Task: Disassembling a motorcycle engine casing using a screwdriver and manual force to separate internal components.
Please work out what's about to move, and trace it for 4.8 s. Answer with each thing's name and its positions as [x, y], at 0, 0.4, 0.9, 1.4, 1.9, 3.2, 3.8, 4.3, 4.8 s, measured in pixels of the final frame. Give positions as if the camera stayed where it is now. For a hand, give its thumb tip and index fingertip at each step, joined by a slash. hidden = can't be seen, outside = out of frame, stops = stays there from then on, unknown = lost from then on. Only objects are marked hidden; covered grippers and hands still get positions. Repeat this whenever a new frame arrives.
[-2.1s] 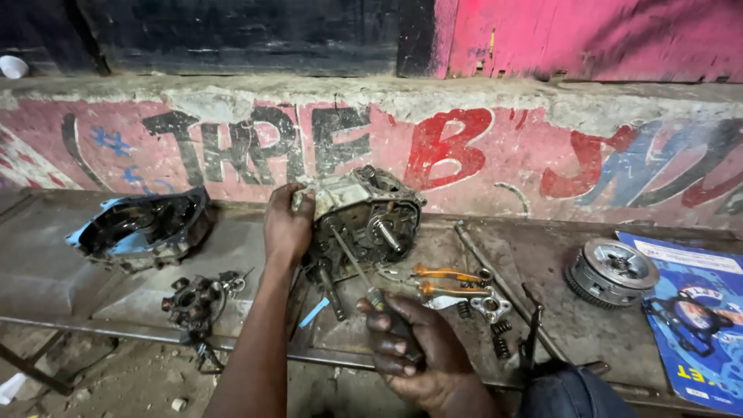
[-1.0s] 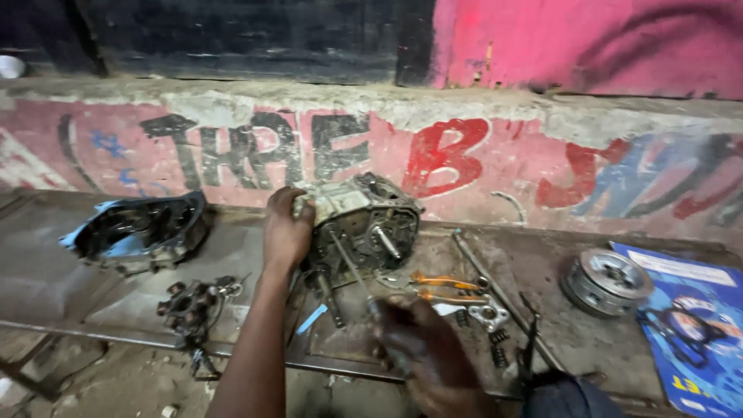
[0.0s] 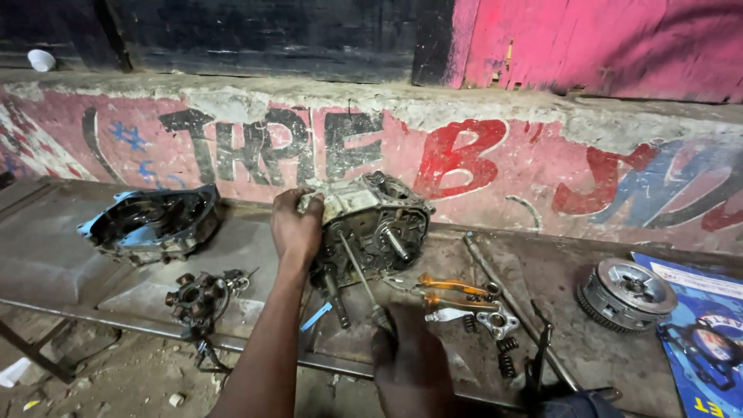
black-handled screwdriver: [376, 307] [397, 301] [410, 295] [400, 297] [409, 295] [411, 291] [410, 284] [409, 293] [409, 293]
left hand: [316, 199]/[303, 190] [313, 206]/[302, 197] [328, 201]/[302, 198] [341, 194]/[301, 202] [343, 194]/[306, 205] [334, 201]/[302, 205] [347, 229]/[304, 200] [346, 246]/[304, 198] [343, 244]/[305, 198]
right hand: [379, 334]/[385, 307] [412, 320]/[408, 323] [422, 298]/[413, 307] [406, 312]/[400, 302] [410, 318]/[422, 308] [419, 308]/[417, 285] [431, 314]/[421, 286] [423, 302]/[427, 308] [431, 298]/[406, 312]

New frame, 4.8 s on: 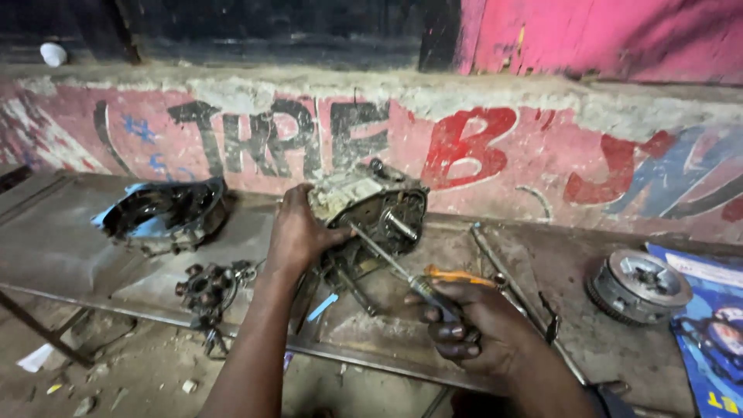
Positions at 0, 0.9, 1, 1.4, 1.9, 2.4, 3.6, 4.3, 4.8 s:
silver engine crankcase: [367, 219] [367, 220] [366, 220] [366, 219] [364, 220] [351, 225] stops
black-handled screwdriver: [413, 282] [417, 279] [414, 278] [407, 286] [408, 275] [429, 260] [437, 272] [439, 260] [442, 257]
left hand: [348, 233]/[310, 187] [341, 205]/[312, 187] [335, 177]/[300, 183] [331, 199]/[307, 193] [329, 188]/[301, 185] [326, 198]/[303, 199] [339, 190]/[315, 184] [377, 241]/[372, 229] [369, 236]/[369, 227]
right hand: [436, 287]/[411, 300] [435, 307]/[426, 274] [429, 304]/[424, 269] [411, 289]/[409, 314] [418, 300]/[412, 283] [439, 280]/[441, 265] [445, 293]/[445, 267] [445, 279]/[448, 249] [522, 271]/[504, 276]

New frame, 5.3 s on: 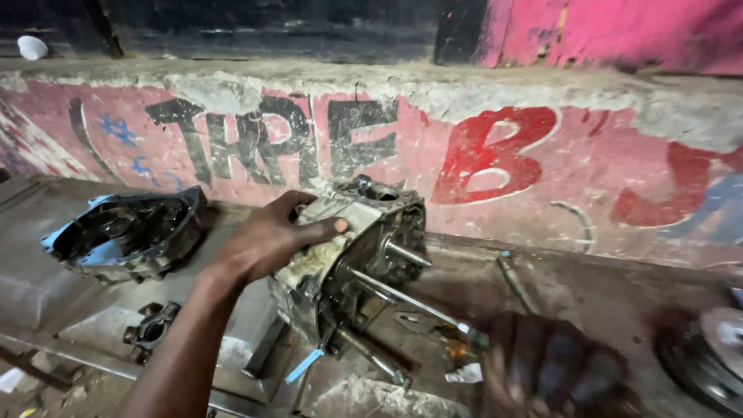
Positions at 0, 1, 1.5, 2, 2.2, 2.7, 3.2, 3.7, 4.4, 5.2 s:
silver engine crankcase: [348, 258] [345, 244] [335, 243] [342, 240] [346, 237] [340, 235] [331, 242] [329, 243] [330, 258] [333, 249]
black-handled screwdriver: [463, 329] [493, 301] [485, 273] [487, 264] [490, 275] [490, 276] [492, 268] [483, 274] [482, 281] [475, 253]
left hand: [344, 219]/[318, 199] [354, 209]/[300, 186] [340, 208]/[294, 189] [343, 222]/[294, 199] [353, 217]/[296, 195] [355, 222]/[293, 198] [355, 216]/[289, 197] [368, 219]/[294, 199] [346, 220]/[290, 201] [319, 218]/[288, 217]
right hand: [633, 405]/[566, 416] [617, 307]/[591, 333] [639, 310]/[592, 309] [617, 255]/[588, 288] [617, 269]/[587, 297] [610, 268]/[586, 300] [600, 253]/[581, 278] [582, 269]/[551, 265] [516, 334]/[515, 299] [462, 277]/[517, 256]

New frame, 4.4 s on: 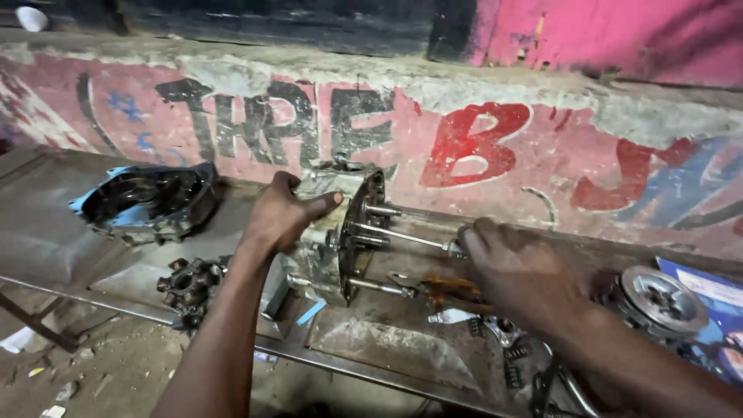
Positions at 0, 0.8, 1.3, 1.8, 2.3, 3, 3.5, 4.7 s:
silver engine crankcase: [334, 230] [332, 230] [334, 227] [331, 221] [335, 225] [338, 222] [332, 225] [348, 247]
black-handled screwdriver: [447, 246] [439, 222] [438, 227] [419, 238] [484, 248] [492, 270] [493, 278] [493, 278]
gear shift shaft with black lever arm: [543, 387] [543, 387] [543, 387] [543, 387] [543, 387] [543, 387] [543, 387] [582, 396]
left hand: [348, 199]/[302, 187] [322, 203]/[294, 204] [336, 197]/[300, 193] [344, 196]/[306, 187] [325, 187]/[291, 184] [351, 217]/[279, 204] [341, 241]/[276, 205] [321, 269]/[269, 193]
right hand: [470, 283]/[470, 258] [431, 240]/[470, 226] [434, 238]/[472, 233] [433, 256]/[454, 278] [475, 267]/[486, 266] [496, 267]/[502, 266] [528, 255]/[527, 248] [605, 372]/[604, 361]

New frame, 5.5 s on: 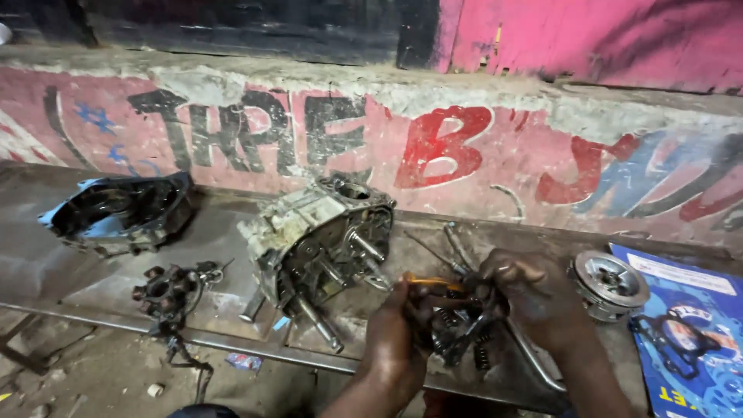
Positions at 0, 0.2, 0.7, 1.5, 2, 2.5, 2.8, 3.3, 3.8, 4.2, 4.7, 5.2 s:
gear shift shaft with black lever arm: [462, 333] [452, 356] [386, 282] [463, 319] [482, 314] [426, 311] [415, 309] [441, 309] [450, 309] [430, 288] [421, 289] [414, 292]
left hand: [408, 277]/[439, 283] [411, 286]/[429, 306] [350, 249]/[382, 269] [169, 197]/[201, 218] [398, 276]/[378, 306] [203, 213]/[177, 196] [204, 225]/[175, 197] [280, 233]/[283, 211] [395, 277]/[412, 266] [442, 309]/[444, 304] [434, 310]/[437, 295] [431, 318]/[434, 303]
right hand: [510, 265]/[486, 284] [541, 224]/[518, 254] [442, 322]/[431, 306] [489, 300]/[496, 287] [520, 292]/[516, 302] [448, 292]/[453, 304] [436, 294]/[445, 307] [471, 298]/[467, 288] [472, 272]/[476, 287] [476, 271]/[473, 272] [466, 272]/[457, 282] [464, 272]/[467, 271]

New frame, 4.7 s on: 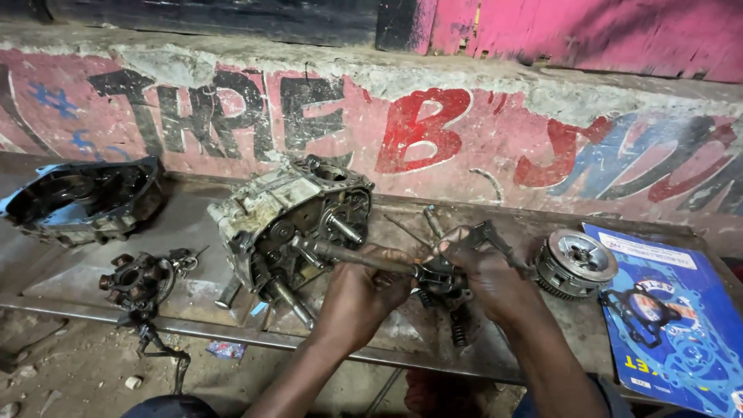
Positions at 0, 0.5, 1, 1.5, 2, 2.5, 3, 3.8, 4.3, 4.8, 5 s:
gear shift shaft with black lever arm: [397, 267] [391, 270] [382, 260] [389, 267] [404, 296] [386, 285] [383, 287] [378, 292] [363, 286] [347, 291] [352, 291]
left hand: [410, 286]/[413, 272] [407, 295]/[410, 280] [400, 264]/[395, 269] [386, 278]/[390, 246] [217, 184]/[219, 179] [223, 198]/[200, 184] [245, 205]/[208, 186] [243, 205]/[208, 188] stops
right hand: [442, 249]/[433, 259] [440, 248]/[444, 249] [429, 248]/[423, 256] [424, 260]/[419, 262] [446, 273]/[449, 260] [413, 281]/[424, 275] [416, 272]/[423, 279] [413, 273]/[410, 287] [392, 275]/[402, 285] [362, 321]/[369, 307] [372, 295]/[372, 292]

